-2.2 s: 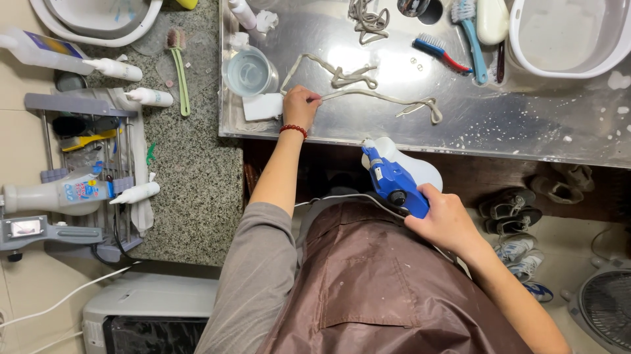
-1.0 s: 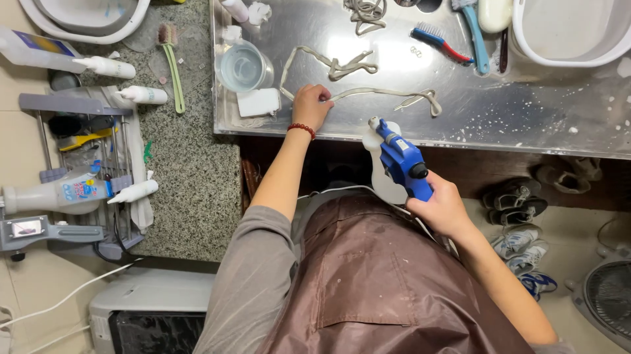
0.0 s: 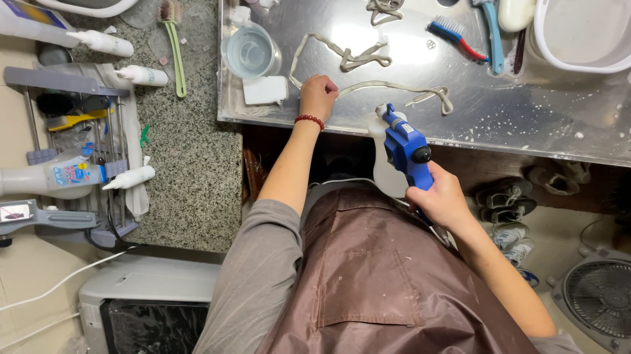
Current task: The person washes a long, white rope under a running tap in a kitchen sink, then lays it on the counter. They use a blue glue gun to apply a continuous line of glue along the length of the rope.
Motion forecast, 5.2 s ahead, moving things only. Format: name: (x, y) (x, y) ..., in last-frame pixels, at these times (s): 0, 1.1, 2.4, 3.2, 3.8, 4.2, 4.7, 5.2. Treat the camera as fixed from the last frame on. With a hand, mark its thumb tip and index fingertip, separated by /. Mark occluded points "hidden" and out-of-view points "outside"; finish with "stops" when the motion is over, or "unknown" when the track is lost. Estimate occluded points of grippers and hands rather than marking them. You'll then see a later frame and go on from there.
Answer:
blue spray gun with white bottle: (403, 148) (402, 150) (416, 146) (434, 147) (417, 141) (420, 143) (412, 147) (411, 147)
long off-white shoelace: (331, 91) (332, 93) (333, 93) (344, 101) stops
left hand: (337, 93)/(333, 92) (337, 94)/(333, 92) (336, 95)/(333, 94) (345, 107)/(343, 102) stops
right hand: (410, 190)/(409, 175) (409, 189)/(407, 168) (419, 187)/(420, 168) (434, 190)/(434, 170) (417, 183)/(419, 170) (419, 185)/(420, 166) (418, 188)/(416, 169) (417, 188)/(416, 171)

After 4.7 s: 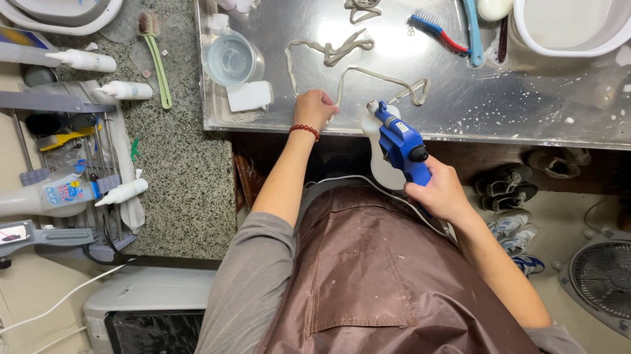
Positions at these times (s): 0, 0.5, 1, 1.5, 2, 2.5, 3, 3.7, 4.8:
blue spray gun with white bottle: (400, 146) (399, 145) (418, 148) (432, 149) (433, 155) (422, 150) (421, 151) (417, 152) (415, 152)
long off-white shoelace: (335, 104) (333, 103) (335, 82) (342, 100) (356, 68) (362, 64) (360, 63) (359, 59) (357, 59)
left hand: (336, 109)/(329, 106) (336, 110)/(328, 106) (339, 89)/(329, 76) (339, 104)/(344, 93) (355, 86)/(364, 54) (363, 87)/(368, 42) (360, 86)/(366, 39) (359, 81)/(364, 35) (357, 82)/(362, 34)
right hand: (409, 185)/(406, 167) (408, 186)/(406, 169) (419, 190)/(418, 173) (428, 191)/(429, 178) (429, 200)/(430, 185) (424, 195)/(424, 176) stops

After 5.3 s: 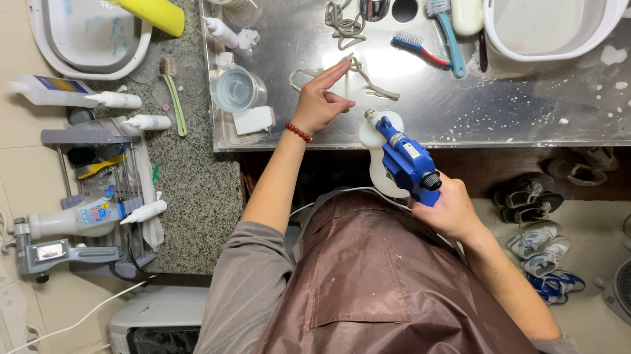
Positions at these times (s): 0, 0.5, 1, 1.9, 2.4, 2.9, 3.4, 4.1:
blue spray gun with white bottle: (405, 162) (414, 159) (414, 164) (409, 161) (412, 159) (428, 159) (442, 157) (467, 144)
long off-white shoelace: (347, 85) (345, 87) (347, 92) (350, 96) (349, 110) (333, 115) (333, 111) (366, 92)
left hand: (350, 105)/(350, 62) (348, 108)/(346, 64) (352, 114)/(348, 64) (348, 118)/(351, 70) (350, 118)/(348, 69) (316, 133)/(316, 121) (325, 119)/(323, 116) (358, 79)/(358, 75)
right hand: (415, 203)/(414, 185) (417, 203)/(418, 186) (417, 208)/(416, 193) (414, 203)/(415, 188) (415, 200)/(418, 185) (428, 202)/(429, 189) (442, 200)/(442, 186) (468, 189)/(464, 175)

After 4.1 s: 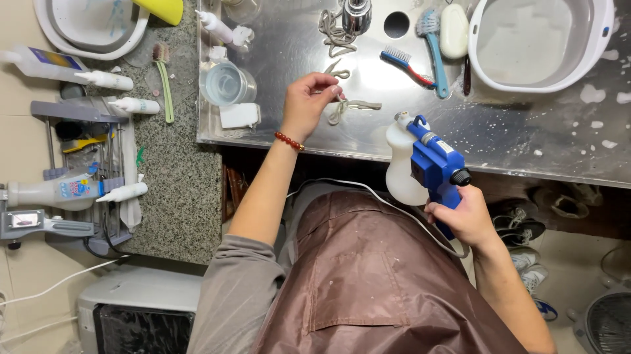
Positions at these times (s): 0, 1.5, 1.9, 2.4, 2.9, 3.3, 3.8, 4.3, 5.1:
blue spray gun with white bottle: (435, 162) (395, 163) (391, 166) (387, 168) (386, 165) (388, 165) (389, 169) (386, 175) (394, 183)
long off-white shoelace: (341, 101) (336, 88) (335, 88) (335, 90) (334, 91) (332, 92) (329, 91) (327, 93) (320, 83)
left hand: (334, 88)/(335, 83) (340, 114)/(342, 60) (341, 111)/(343, 58) (339, 114)/(344, 62) (339, 117)/(342, 64) (338, 119)/(341, 65) (335, 119)/(333, 59) (333, 123)/(331, 53) (321, 96)/(318, 34)
right hand: (431, 207)/(429, 193) (393, 209)/(396, 195) (395, 212)/(394, 199) (393, 214)/(394, 200) (391, 211)/(391, 198) (392, 210)/(392, 198) (393, 214)/(394, 198) (388, 218)/(389, 203) (395, 231)/(396, 211)

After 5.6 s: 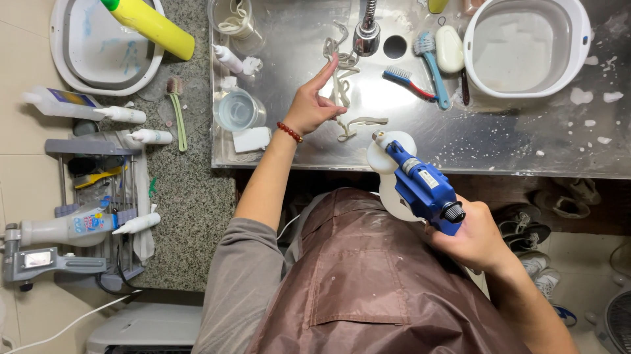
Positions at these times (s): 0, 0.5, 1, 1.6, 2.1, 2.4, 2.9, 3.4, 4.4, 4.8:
blue spray gun with white bottle: (422, 187) (420, 185) (424, 185) (420, 185) (439, 179) (437, 182) (437, 183) (429, 181) (424, 179) (424, 179)
long off-white shoelace: (340, 98) (339, 99) (339, 99) (339, 99) (339, 102) (343, 104) (345, 109) (350, 107) stops
left hand: (342, 112)/(337, 56) (341, 113)/(337, 57) (341, 112)/(336, 56) (342, 114)/(337, 58) (345, 124)/(334, 68) (337, 115)/(333, 75) (345, 117)/(340, 83) (353, 128)/(354, 79) stops
right hand: (432, 232)/(427, 210) (432, 231)/(428, 211) (434, 231)/(429, 210) (433, 230)/(429, 210) (443, 226)/(439, 220) (442, 229)/(438, 222) (440, 230)/(436, 221) (437, 228)/(434, 220) (436, 226)/(433, 208) (435, 225)/(433, 208)

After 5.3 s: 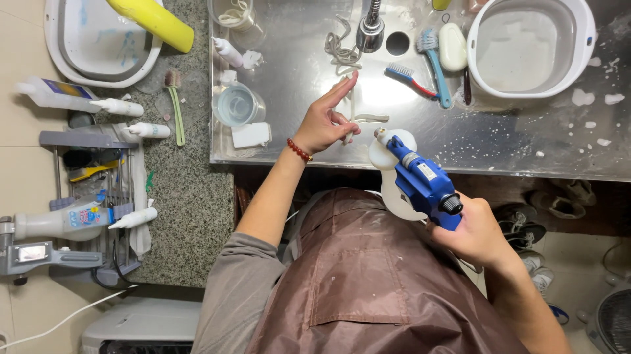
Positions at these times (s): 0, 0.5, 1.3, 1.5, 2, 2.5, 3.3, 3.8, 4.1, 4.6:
blue spray gun with white bottle: (422, 182) (419, 182) (438, 179) (441, 179) (442, 180) (444, 179) (416, 182) stops
left hand: (353, 127)/(357, 76) (351, 129)/(355, 77) (359, 122)/(360, 88) (356, 114)/(359, 94) (354, 113)/(359, 88) (355, 118)/(357, 83) (356, 113)/(359, 69) stops

